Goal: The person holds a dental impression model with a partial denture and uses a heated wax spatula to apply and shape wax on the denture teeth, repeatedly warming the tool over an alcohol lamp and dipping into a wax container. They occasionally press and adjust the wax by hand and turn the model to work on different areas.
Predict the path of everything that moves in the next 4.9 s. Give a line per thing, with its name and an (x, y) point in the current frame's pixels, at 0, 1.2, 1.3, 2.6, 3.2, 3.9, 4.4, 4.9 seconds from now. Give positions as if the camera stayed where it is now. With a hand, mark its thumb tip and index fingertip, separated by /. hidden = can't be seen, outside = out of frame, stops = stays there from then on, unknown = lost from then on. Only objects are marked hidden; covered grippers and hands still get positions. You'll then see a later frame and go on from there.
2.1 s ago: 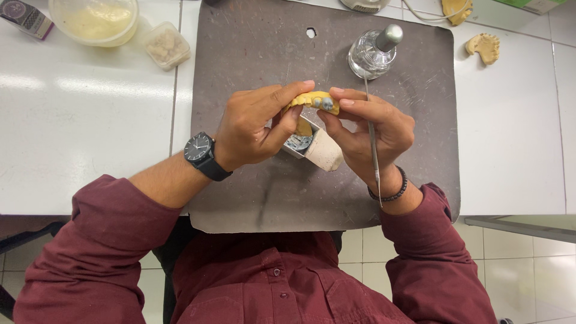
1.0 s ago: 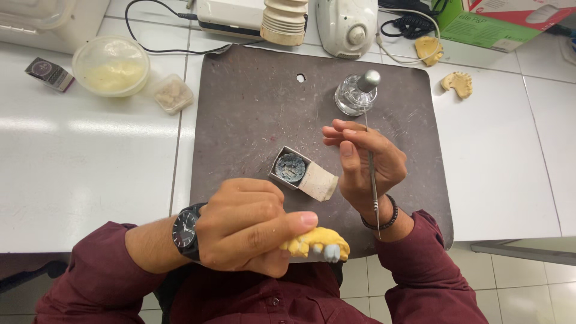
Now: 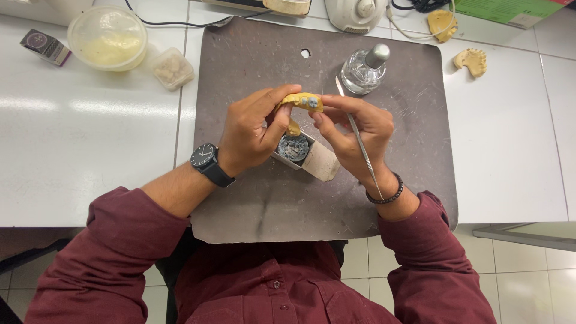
yellow dental model with blue wax teeth: (301, 104) (300, 104) (301, 102) (277, 74) (276, 72) (273, 69) (270, 68) (267, 68)
metal wax spatula: (359, 138) (355, 139) (355, 138) (285, 113) stops
metal lamp cap: (377, 56) (377, 56) (377, 56) (377, 56) (410, 39) (427, 59) stops
red lighter: hidden (351, 124) (351, 124) (351, 124) (351, 124) (348, 106) (393, 58) (380, 58)
left hand: (286, 106)/(297, 85) (287, 104)/(297, 85) (287, 102)/(298, 81) (270, 74)/(276, 58) (268, 71)/(274, 56) (265, 68)/(270, 53) (262, 67)/(268, 54) (261, 66)/(265, 54)
right hand: (316, 114)/(323, 97) (316, 113)/(321, 97) (316, 110)/(321, 93) (370, 51)/(395, 35) (389, 31)/(400, 28) (339, 111)/(345, 94) (373, 55)/(380, 58) (363, 56)/(372, 70)

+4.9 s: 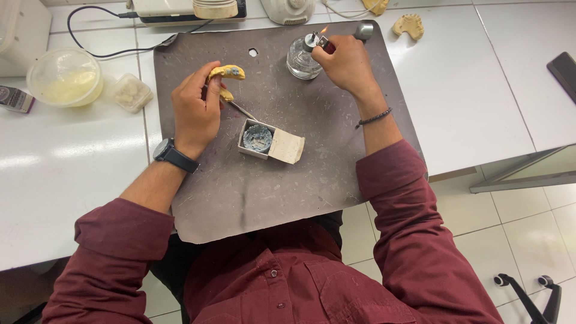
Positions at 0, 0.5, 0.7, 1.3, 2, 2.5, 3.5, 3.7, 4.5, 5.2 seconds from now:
yellow dental model with blue wax teeth: (226, 76) (227, 76) (226, 76) (226, 75) (221, 72) (217, 69) (163, 48) (173, 50) (219, 72) (219, 72)
metal wax spatula: (241, 110) (241, 110) (241, 110) (241, 110) (241, 110) (241, 110) (249, 57) (254, 87) (374, 66) (367, 72)
glass alcohol lamp: (304, 58) (304, 58) (304, 58) (301, 89) (301, 102) stops
red lighter: (327, 44) (324, 44) (333, 45) (324, 66) (338, 72) stops
left hand: (219, 76)/(221, 63) (220, 76)/(221, 64) (219, 77)/(220, 65) (219, 75)/(221, 63) (215, 72)/(216, 61) (211, 71)/(213, 58) (151, 38)/(155, 24) (162, 43)/(166, 30) (211, 71)/(216, 60) (214, 72)/(214, 56)
right hand: (315, 46)/(327, 58) (312, 48)/(328, 62) (307, 66)/(332, 58) (310, 108)/(334, 77) (342, 88)/(351, 76) (292, 155)/(292, 134) (252, 58)/(260, 61) (246, 85)/(258, 88) (378, 61)/(370, 64) (370, 65)/(363, 67)

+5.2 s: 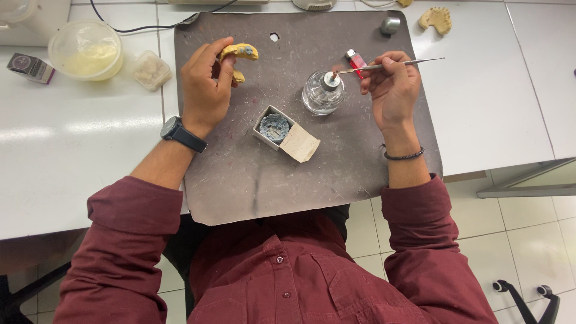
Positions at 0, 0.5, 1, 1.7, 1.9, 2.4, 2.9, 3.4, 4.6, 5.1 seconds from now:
yellow dental model with blue wax teeth: (238, 56) (238, 56) (242, 80) (237, 83) (237, 83) (237, 79) stops
left hand: (232, 56)/(233, 39) (236, 56)/(238, 40) (238, 69)/(237, 60) (252, 75)/(233, 35) (257, 114)/(246, 56) (255, 99)/(249, 68) (255, 98)/(252, 70) (254, 99)/(252, 66) stops

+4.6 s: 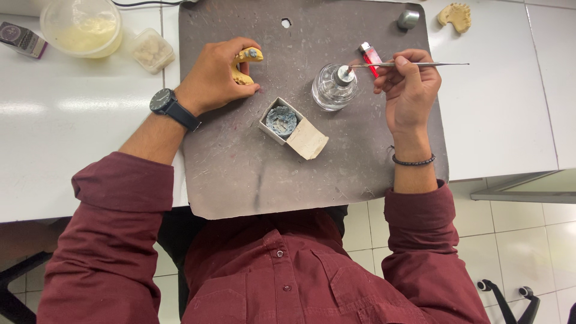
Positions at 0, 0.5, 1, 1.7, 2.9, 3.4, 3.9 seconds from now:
yellow dental model with blue wax teeth: (245, 65) (246, 65) (245, 65) (244, 65) (256, 89) (265, 72) (277, 76)
metal wax spatula: (409, 65) (409, 65) (410, 65) (408, 65) (312, 153) (346, 102) (315, 80)
left hand: (260, 88)/(259, 51) (262, 86)/(263, 50) (261, 87)/(261, 51) (260, 87)/(261, 50) (263, 118)/(272, 95) (274, 96)/(268, 49) (269, 96)/(280, 42)
right hand: (403, 58)/(400, 58) (402, 58)/(399, 58) (402, 58)/(399, 57) (400, 60)/(398, 60) (298, 158)/(301, 151) (305, 111)/(315, 91) (282, 86)/(288, 61)

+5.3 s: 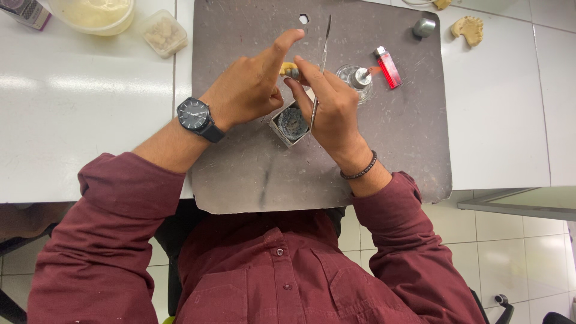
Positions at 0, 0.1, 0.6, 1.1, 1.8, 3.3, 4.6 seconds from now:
yellow dental model with blue wax teeth: (288, 70) (287, 71) (286, 70) (289, 73) (290, 71) (281, 83) (267, 59)
metal wax spatula: (320, 81) (318, 82) (319, 84) (319, 85) (329, 80) (345, 84) (348, 94)
left hand: (274, 86)/(295, 31) (273, 89)/(296, 33) (273, 85)/(294, 28) (276, 90)/(297, 34) (281, 80)/(294, 37) (306, 118)/(303, 48) (294, 84)/(281, 37)
right hand: (290, 81)/(298, 59) (293, 80)/(296, 63) (292, 80)/(296, 67) (294, 84)/(297, 67) (295, 83)/(301, 71) (307, 78)/(315, 67) (349, 95)/(324, 68)

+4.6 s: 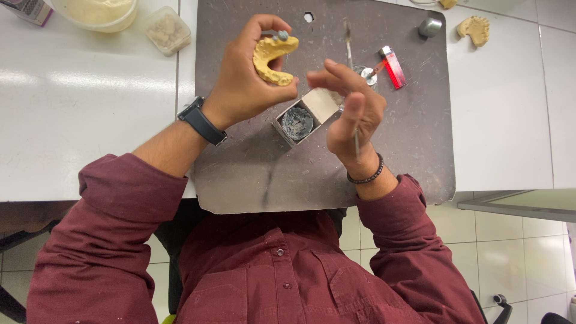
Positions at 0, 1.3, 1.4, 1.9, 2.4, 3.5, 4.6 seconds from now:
yellow dental model with blue wax teeth: (270, 58) (260, 53) (264, 55) (268, 46) (264, 37) (290, 68) (290, 63)
metal wax spatula: (353, 95) (396, 108) (396, 109) (398, 110) (398, 112) (361, 144) (382, 132)
left hand: (298, 83)/(285, 35) (281, 70)/(271, 22) (284, 74)/(276, 24) (287, 72)/(273, 8) (285, 55)/outside (300, 87)/(297, 43) (304, 86)/(297, 24)
right hand: (354, 95)/(329, 67) (387, 96)/(395, 95) (388, 96)/(395, 95) (390, 95)/(396, 96) (390, 97)/(395, 97) (332, 130)/(337, 122) (360, 109)/(369, 113)

